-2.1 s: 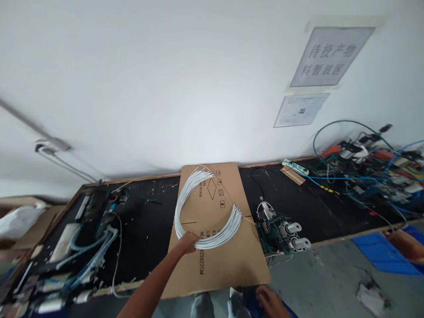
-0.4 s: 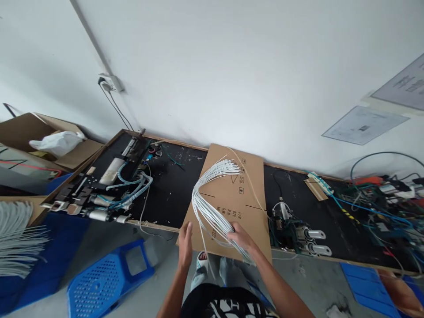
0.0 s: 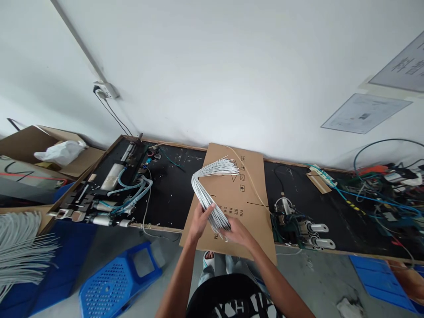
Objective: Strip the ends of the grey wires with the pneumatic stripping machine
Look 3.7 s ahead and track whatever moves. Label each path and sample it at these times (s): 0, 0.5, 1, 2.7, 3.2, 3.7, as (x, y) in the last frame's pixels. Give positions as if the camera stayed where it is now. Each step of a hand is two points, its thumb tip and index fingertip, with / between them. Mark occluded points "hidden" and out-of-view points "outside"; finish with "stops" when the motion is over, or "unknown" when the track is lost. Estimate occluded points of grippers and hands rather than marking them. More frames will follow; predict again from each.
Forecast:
bundle of grey wires: (202, 194) (206, 194) (207, 192) (224, 216) stops
left hand: (214, 204)/(215, 201) (214, 207)/(215, 204) (219, 206)/(219, 203) (209, 209)/(211, 202) (216, 224)/(218, 218) (212, 213)/(213, 209)
right hand: (216, 227)/(216, 224) (222, 221)/(223, 224) (220, 218)/(220, 221) (247, 284)/(247, 277) (246, 283)/(249, 281) (260, 284)/(263, 283)

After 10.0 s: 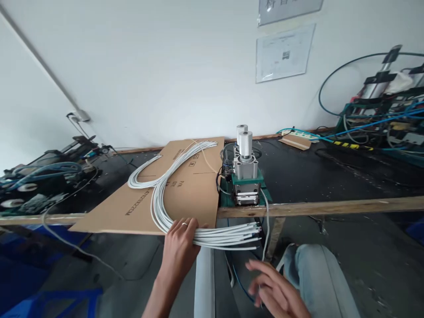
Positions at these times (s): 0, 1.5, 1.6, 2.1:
left hand: (201, 225)/(199, 238) (213, 255)/(206, 243) (210, 255)/(204, 246) (230, 236)/(227, 237)
right hand: (260, 281)/(250, 263) (226, 241)/(223, 242) (221, 243)/(224, 243) (234, 230)/(227, 233)

